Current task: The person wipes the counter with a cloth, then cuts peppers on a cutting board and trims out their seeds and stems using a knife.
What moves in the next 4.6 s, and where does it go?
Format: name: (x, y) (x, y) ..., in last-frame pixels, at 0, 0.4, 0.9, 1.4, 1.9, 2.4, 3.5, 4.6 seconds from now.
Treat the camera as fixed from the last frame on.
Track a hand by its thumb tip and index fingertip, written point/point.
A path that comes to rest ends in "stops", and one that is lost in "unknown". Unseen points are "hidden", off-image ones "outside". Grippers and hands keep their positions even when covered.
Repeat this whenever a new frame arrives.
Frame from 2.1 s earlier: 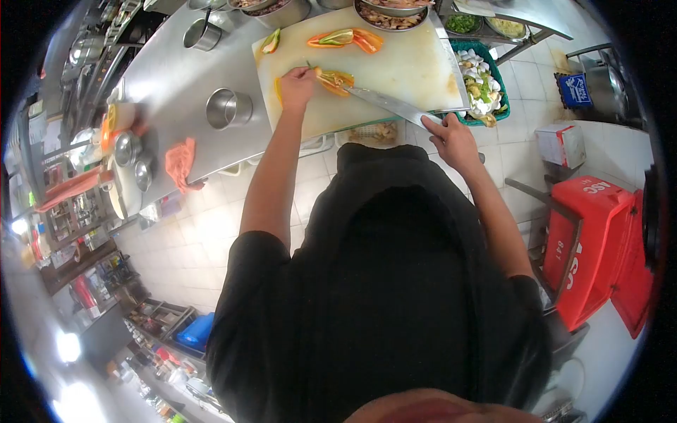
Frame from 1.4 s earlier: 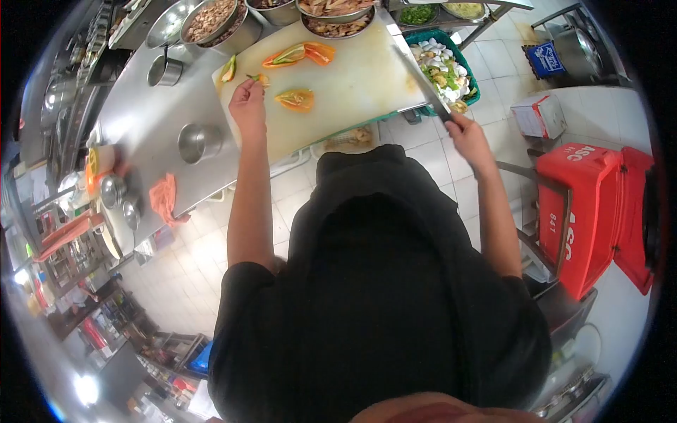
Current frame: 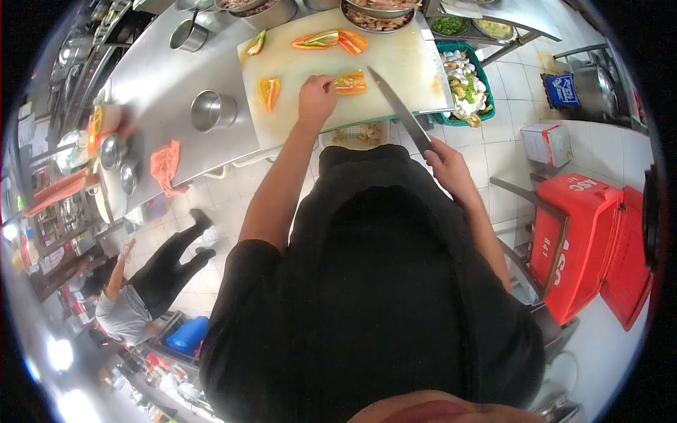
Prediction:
large kitchen knife: (404, 114) (432, 110) (409, 118) (399, 113) (405, 95) (403, 95) (376, 116) (438, 95)
yellow-orange pepper piece: (348, 82) (371, 62) (363, 71) (345, 79) (342, 80) (336, 79) (313, 80) (267, 84)
left hand: (331, 85)/(330, 79) (358, 66)/(362, 58) (348, 61)/(348, 58) (330, 69)/(331, 63) (328, 69)/(331, 64) (321, 65)/(325, 62) (294, 76)/(294, 73) (249, 88)/(249, 84)
right hand: (427, 154)/(424, 139) (446, 152)/(447, 136) (432, 158)/(430, 135) (429, 149)/(423, 126) (446, 126)/(434, 107) (447, 119)/(433, 102) (408, 145)/(399, 129) (448, 124)/(445, 121)

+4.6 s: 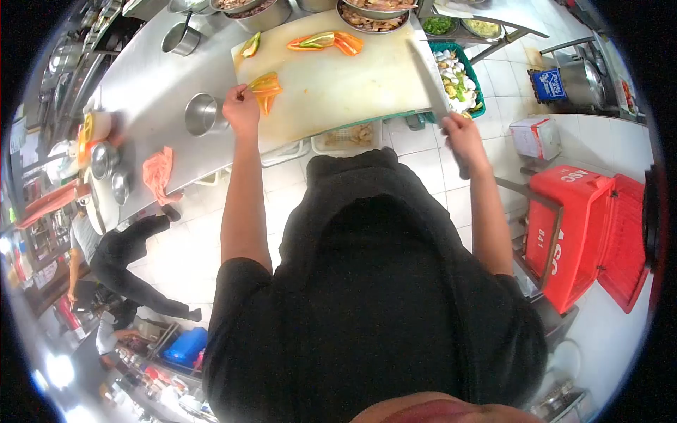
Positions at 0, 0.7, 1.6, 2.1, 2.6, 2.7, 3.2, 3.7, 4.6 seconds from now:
large kitchen knife: (434, 93) (455, 98) (468, 117) (419, 119) (403, 101) (434, 92) (422, 108) (387, 129) (386, 112)
yellow-orange pepper piece: (264, 86) (274, 84) (282, 77) stops
green pepper piece: (251, 45) (251, 45) (251, 45) (253, 47) (322, 82) (327, 86) (328, 86) (331, 93) (334, 88)
left hand: (246, 90)/(245, 86) (259, 88)/(254, 87) (242, 49)/(234, 48) (253, 48)/(244, 46) (316, 84)/(311, 62) (319, 89)/(316, 66) (319, 85)/(323, 66) (323, 90)/(322, 77) (325, 87)/(324, 78)
right hand: (445, 121)/(441, 119) (457, 118)/(453, 119) (465, 138)/(469, 129) (439, 165)/(438, 150) (428, 135)/(426, 113) (450, 124)/(449, 101) (443, 151)/(441, 124) (426, 164)/(413, 136) (432, 138)/(412, 115)

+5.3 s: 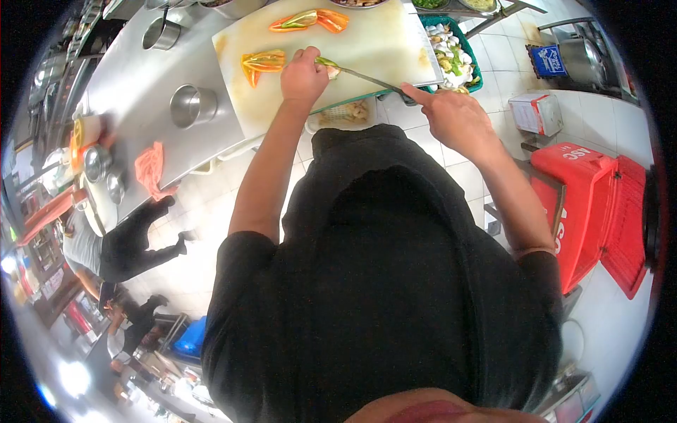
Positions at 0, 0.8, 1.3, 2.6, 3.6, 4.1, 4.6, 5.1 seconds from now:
large kitchen knife: (379, 82) (377, 95) (374, 97) (374, 90) (374, 106) (379, 102) (378, 110) (375, 112)
green pepper piece: (328, 67) (311, 74) (313, 72) (312, 70) (318, 81) stops
left hand: (317, 65)/(317, 55) (298, 70)/(296, 64) (298, 73)/(295, 69) (299, 71)/(297, 65) (305, 91)/(304, 94) (307, 91)/(309, 94) (311, 96)/(313, 101) (311, 96)/(315, 101)
right hand: (434, 109)/(408, 86) (417, 118)/(399, 95) (417, 128)/(405, 108) (409, 116)/(399, 98) (413, 137)/(404, 117) (411, 134)/(405, 114) (409, 145)/(405, 126) (400, 145)/(396, 124)

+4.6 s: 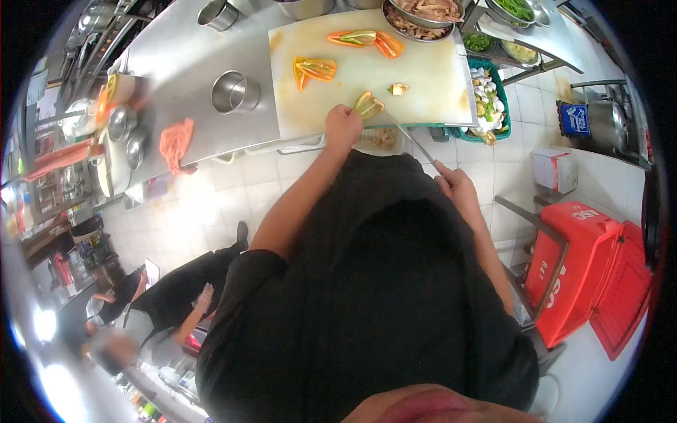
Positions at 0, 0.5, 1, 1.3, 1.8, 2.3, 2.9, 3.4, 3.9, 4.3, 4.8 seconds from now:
large kitchen knife: (415, 142) (411, 143) (396, 126) (394, 122) (427, 105) (462, 101) (472, 123) (357, 131) (363, 128) (515, 141) (509, 141)
green pepper piece: (367, 106) (367, 102) (361, 101) (344, 104) (314, 90) (319, 59) (319, 70) stops
pink cloth: (177, 144) (177, 144) (177, 144) (177, 144) (177, 144) (177, 144) (177, 144) (176, 139) (190, 134) (224, 132) (339, 115)
pale pepper core with stem: (398, 90) (398, 90) (398, 90) (398, 90) (431, 89) hidden hidden hidden hidden hidden hidden
left hand: (355, 114)/(355, 119) (355, 113)/(357, 119) (349, 112)/(348, 115) (330, 112)/(329, 113) (300, 93)/(298, 90) (306, 63)/(304, 56) (246, 114)/(241, 101) (180, 138)/(170, 137) (200, 129)/(193, 125) (231, 130)/(234, 124) (380, 107)/(378, 102)
right hand: (436, 181)/(436, 161) (428, 178)/(428, 158) (428, 170)/(418, 140) (417, 160)/(415, 135) (446, 140)/(445, 121) (466, 139)/(473, 120) (471, 153)/(479, 136) (384, 174)/(383, 149) (389, 175)/(387, 148) (511, 162)/(522, 148) (507, 169)/(509, 153)

